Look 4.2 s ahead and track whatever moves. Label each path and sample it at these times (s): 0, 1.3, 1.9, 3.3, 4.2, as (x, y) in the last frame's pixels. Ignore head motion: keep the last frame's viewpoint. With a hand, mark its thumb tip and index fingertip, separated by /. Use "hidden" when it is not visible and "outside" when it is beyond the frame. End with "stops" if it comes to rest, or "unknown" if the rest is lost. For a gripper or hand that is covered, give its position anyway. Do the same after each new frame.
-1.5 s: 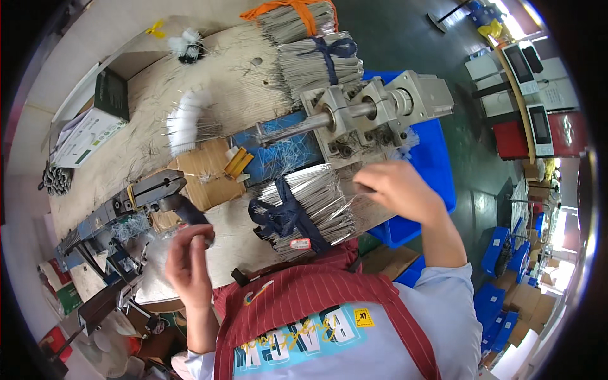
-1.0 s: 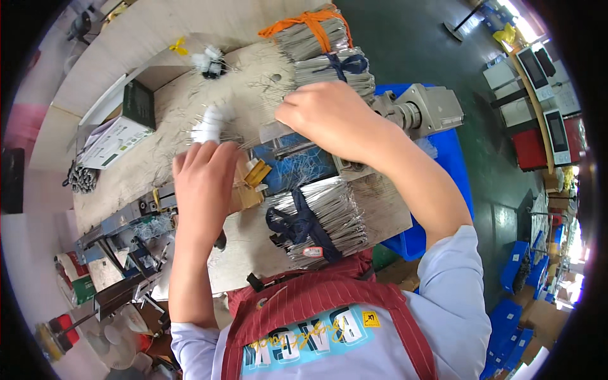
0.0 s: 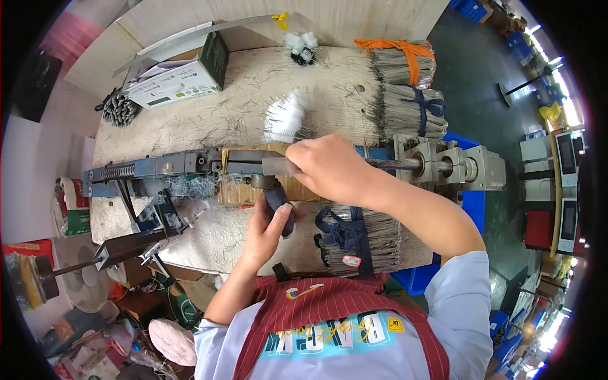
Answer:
flat metal comb plate: (278, 166) (330, 171) (392, 172) (317, 149) (328, 143)
yellow slotted bristle holder: (330, 175) (330, 175) (372, 177) (325, 167) (308, 165)
white bristle tuft: hidden hidden (338, 211) (315, 169) (307, 166)
left hand: (290, 207)/(282, 198) (196, 224)/(206, 227) (335, 218)/(338, 234) (307, 169)/(326, 170) (271, 169)/(310, 160)
right hand: (296, 170)/(300, 163) (343, 178)/(337, 168) (379, 177)/(375, 167) (330, 167)/(339, 159) (348, 163)/(349, 152)

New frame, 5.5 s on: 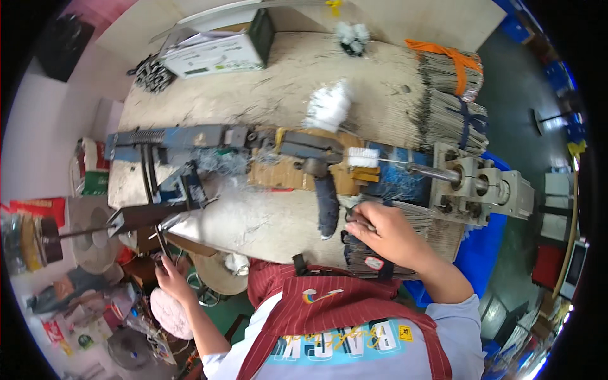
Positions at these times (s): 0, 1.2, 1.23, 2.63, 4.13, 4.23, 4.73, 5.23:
flat metal comb plate: (356, 218) (347, 94) (346, 91) (366, 175) (313, 214) (321, 210) (369, 169) (442, 185)
yellow slotted bristle holder: (365, 174) (365, 174) (365, 174) (365, 174) (365, 174) (365, 174) (365, 174) (414, 185)
dark cloth-wrapped clamp handle: (327, 204) (268, 184) (268, 186) (309, 211) (311, 194) (311, 192) (312, 197) (312, 197)
thin metal wire stem: (388, 161) (343, 96) (343, 95) hidden hidden hidden hidden hidden
white bristle tuft: (363, 157) (328, 97) (328, 97) hidden hidden hidden hidden hidden
left hand: (163, 257)/(171, 261) (248, 198)/(254, 190) (248, 198)/(254, 190) (346, 168)/(340, 166) (327, 220)/(318, 208) (325, 220)/(313, 200) (218, 198)/(229, 203) (337, 228)/(336, 244)
right hand: (347, 230)/(356, 214) (369, 107)/(372, 104) (366, 103)/(370, 100) (387, 169)/(388, 161) (321, 221)/(333, 205) (324, 218)/(334, 205) (376, 181)/(377, 166) (418, 186)/(416, 170)

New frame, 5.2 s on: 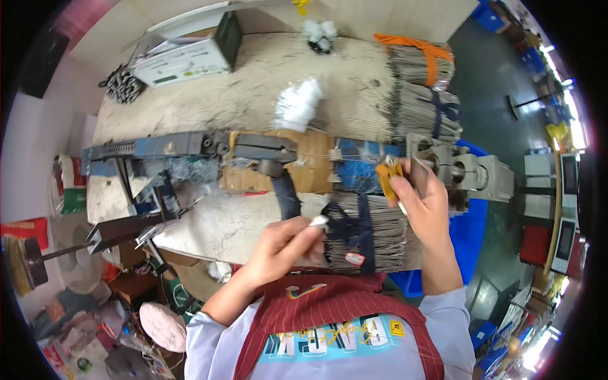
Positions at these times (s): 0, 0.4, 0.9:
flat metal comb plate: (418, 177) (353, 190) (325, 146)
white bristle tuft: (319, 222) (329, 156) (325, 157)
left hand: (314, 228)/(314, 244) (325, 160)/(339, 172) (324, 162)/(340, 177)
right hand: (392, 180)/(390, 164) (367, 185)/(368, 173) (337, 151)/(345, 144)

